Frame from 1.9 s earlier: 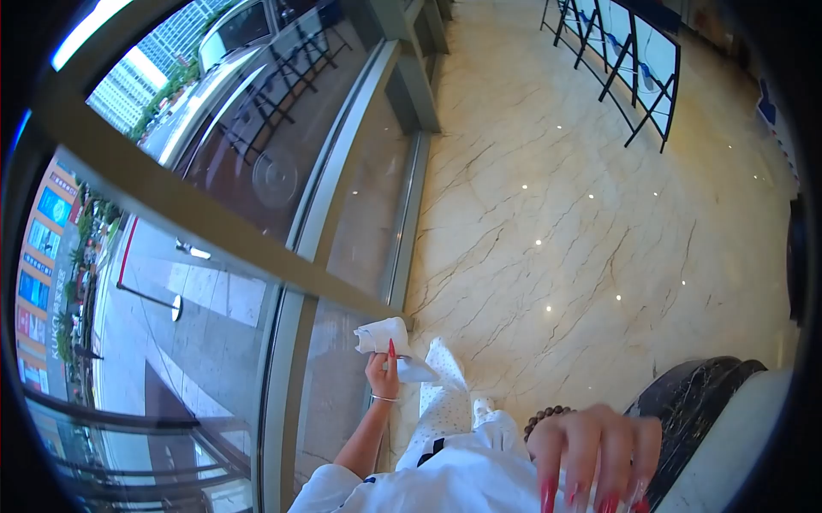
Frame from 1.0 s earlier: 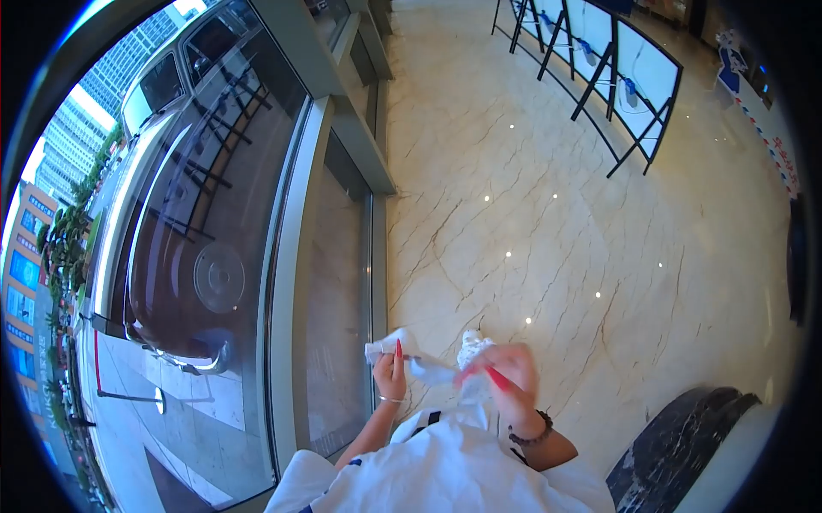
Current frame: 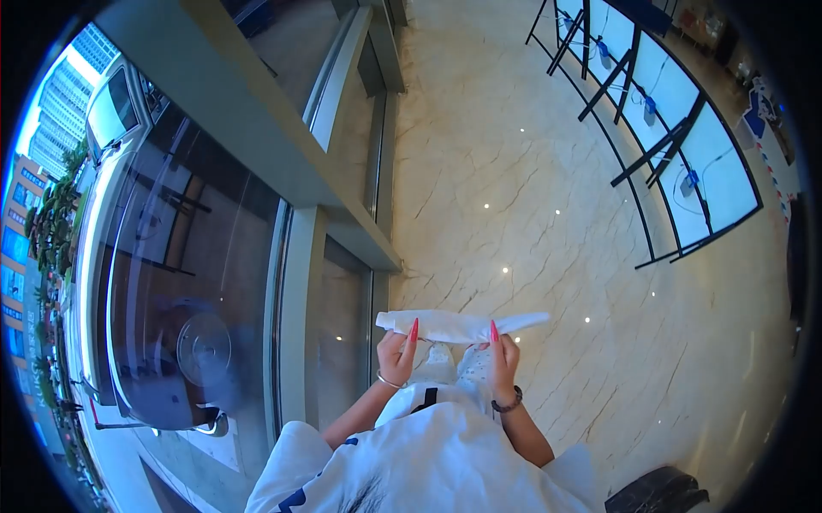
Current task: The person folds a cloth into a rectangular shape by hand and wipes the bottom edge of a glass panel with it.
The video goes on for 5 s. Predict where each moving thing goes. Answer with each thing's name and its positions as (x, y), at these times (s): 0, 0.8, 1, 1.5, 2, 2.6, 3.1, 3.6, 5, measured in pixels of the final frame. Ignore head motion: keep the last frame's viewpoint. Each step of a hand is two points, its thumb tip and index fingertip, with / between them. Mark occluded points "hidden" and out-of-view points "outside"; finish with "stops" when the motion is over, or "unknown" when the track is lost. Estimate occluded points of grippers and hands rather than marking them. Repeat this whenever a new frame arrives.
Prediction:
white cloth: (452, 327) (321, 63) (308, 62) (324, 33) (329, 14) outside outside outside outside
left hand: (416, 334)/(419, 332) (309, 85)/(313, 90) (300, 70)/(301, 77) (318, 38)/(317, 43) (324, 17)/(323, 22) outside/(323, 1) outside outside outside
right hand: (492, 330)/(482, 341) (327, 47)/(327, 55) (308, 52)/(308, 59) (327, 23)/(327, 29) (331, 7)/(332, 11) outside outside outside outside

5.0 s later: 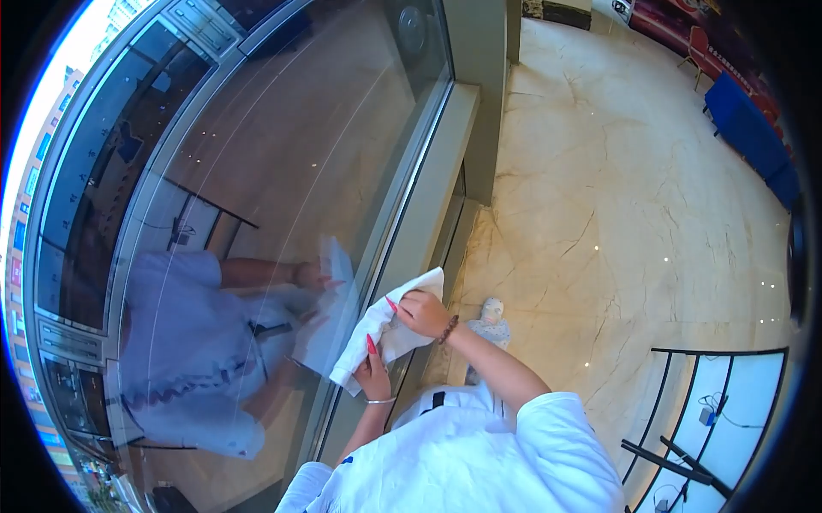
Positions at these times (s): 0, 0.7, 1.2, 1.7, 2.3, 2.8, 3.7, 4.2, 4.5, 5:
white cloth: (383, 327) (459, 254) (546, 211) (541, 176) (488, 165) (510, 95) (516, 40) (562, 53) (559, 36) (525, 26)
left hand: (372, 345)/(373, 336) (441, 256)/(441, 253) (553, 221)/(551, 214) (539, 189)/(533, 185) (476, 182)/(468, 190) (504, 100)/(497, 104) (512, 37)/(508, 40) (558, 55)/(559, 52) (558, 43)/(557, 41) (531, 30)/(525, 31)
right hand: (399, 310)/(401, 308) (480, 235)/(481, 238) (576, 218)/(569, 229) (558, 170)/(550, 178) (503, 147)/(490, 143) (521, 91)/(513, 86) (528, 44)/(526, 46) (576, 53)/(579, 60) (572, 34)/(572, 39) (533, 26)/(532, 29)

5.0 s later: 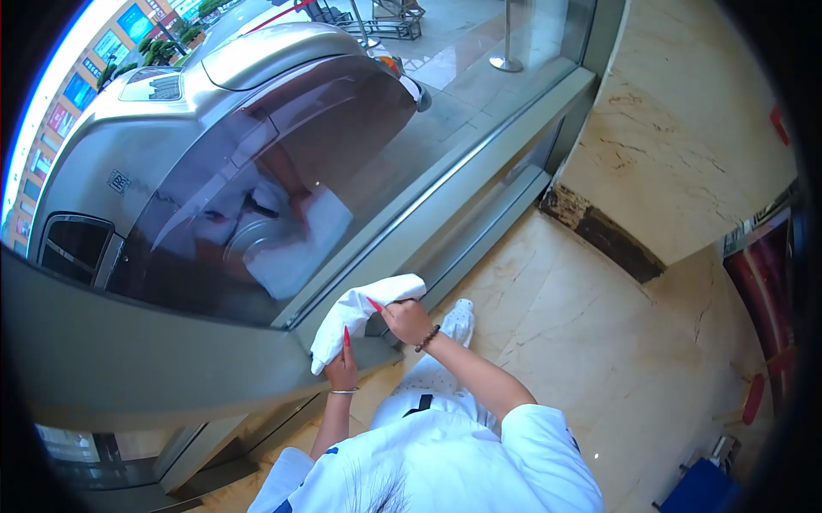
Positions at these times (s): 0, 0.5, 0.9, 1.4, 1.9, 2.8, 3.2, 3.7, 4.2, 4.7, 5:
white cloth: (357, 309) (440, 253) (467, 255) (582, 271) (691, 160) (628, 99) (593, 129) (534, 190) (457, 340) (347, 411) (306, 372)
left hand: (346, 341)/(344, 329) (435, 284)/(433, 269) (476, 275)/(463, 262) (602, 291)/(588, 293) (703, 173)/(698, 174) (641, 114)/(637, 121) (605, 143)/(603, 151) (555, 210)/(553, 216) (490, 360)/(488, 351) (356, 439)/(364, 431) (302, 399)/(310, 394)
right hand: (382, 312)/(385, 310) (473, 258)/(470, 252) (498, 230)/(487, 227) (586, 244)/(577, 248) (686, 143)/(684, 146) (624, 84)/(616, 83) (584, 108)/(575, 110) (523, 162)/(512, 166) (440, 313)/(437, 317) (361, 385)/(354, 383) (314, 349)/(315, 344)

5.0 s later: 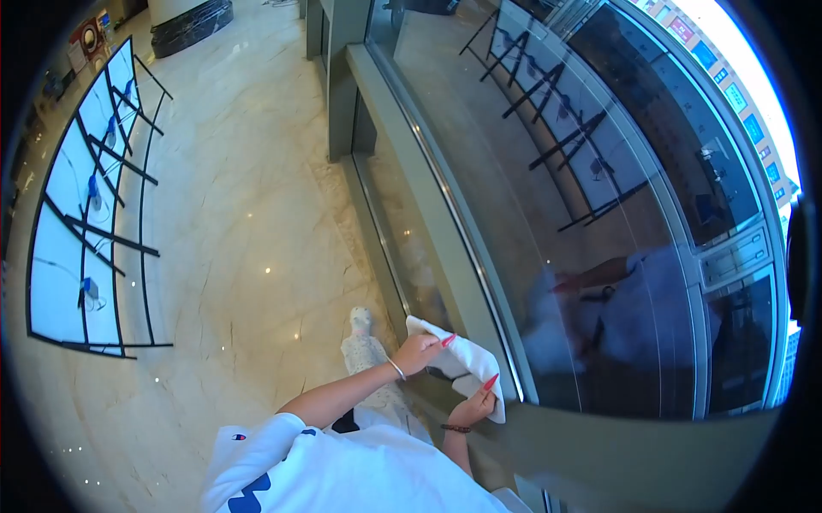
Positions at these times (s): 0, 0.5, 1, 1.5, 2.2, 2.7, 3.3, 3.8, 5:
white cloth: (466, 359) (405, 193) (358, 105) (319, 52) (336, 20) (337, 13) outside outside outside
left hand: (443, 347)/(440, 349) (381, 180)/(380, 191) (333, 100)/(331, 111) (300, 55)/(304, 60) (325, 19)/(327, 21) (331, 9)/(332, 12) outside outside outside
right hand: (488, 381)/(486, 374) (431, 196)/(432, 193) (382, 99)/(380, 102) (337, 51)/(337, 49) (339, 24)/(345, 23) (342, 16)/(347, 16) outside outside outside

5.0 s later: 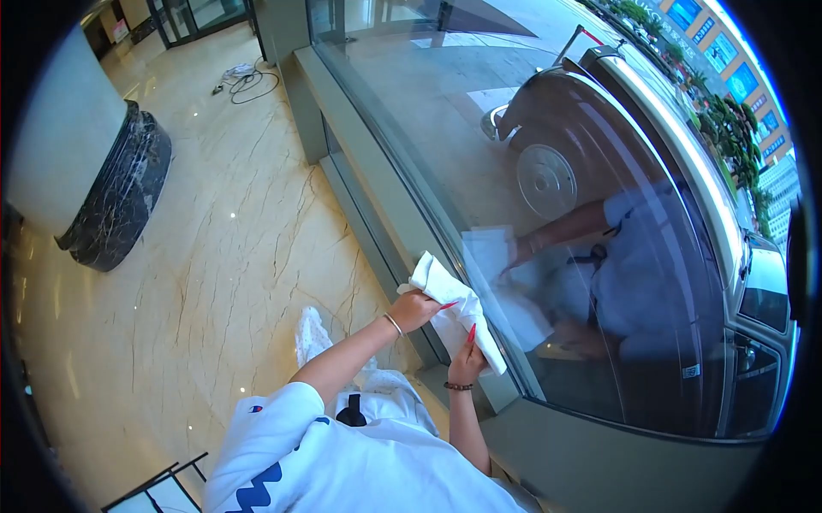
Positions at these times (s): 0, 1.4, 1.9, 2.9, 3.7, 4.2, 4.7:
white cloth: (459, 309) (342, 114) (325, 72) (260, 33) (285, 18) (276, 11) (271, 0)
left hand: (437, 308)/(444, 300) (331, 112)/(333, 107) (315, 67)/(313, 72) (248, 33)/(248, 36) (280, 15)/(280, 18) (270, 8)/(270, 10) (264, 0)/(265, 2)
right hand: (470, 338)/(474, 327) (356, 122)/(361, 118) (329, 74)/(335, 79) (262, 38)/(265, 39) (281, 24)/(286, 25) (274, 16)/(279, 16) (271, 3)/(274, 3)

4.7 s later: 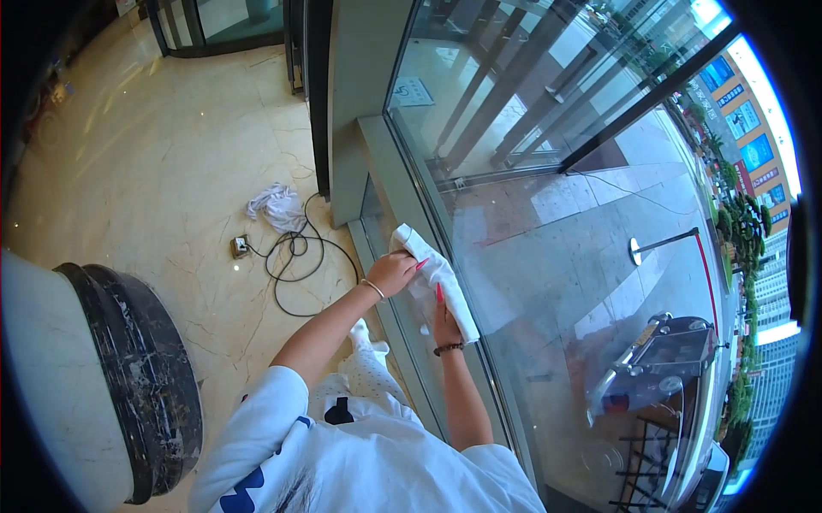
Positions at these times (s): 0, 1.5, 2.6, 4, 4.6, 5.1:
white cloth: (437, 280) (367, 152) (426, 208) (472, 329) (510, 390) (524, 439)
left hand: (415, 268)/(413, 266) (361, 135)/(364, 130) (418, 187)/(419, 185) (451, 310)/(464, 304) (490, 372)/(507, 368) (490, 434)/(519, 427)
right hand: (439, 299)/(443, 287) (361, 157)/(370, 148) (418, 223)/(427, 218) (465, 347)/(477, 340) (503, 407)/(511, 403) (529, 456)/(522, 452)

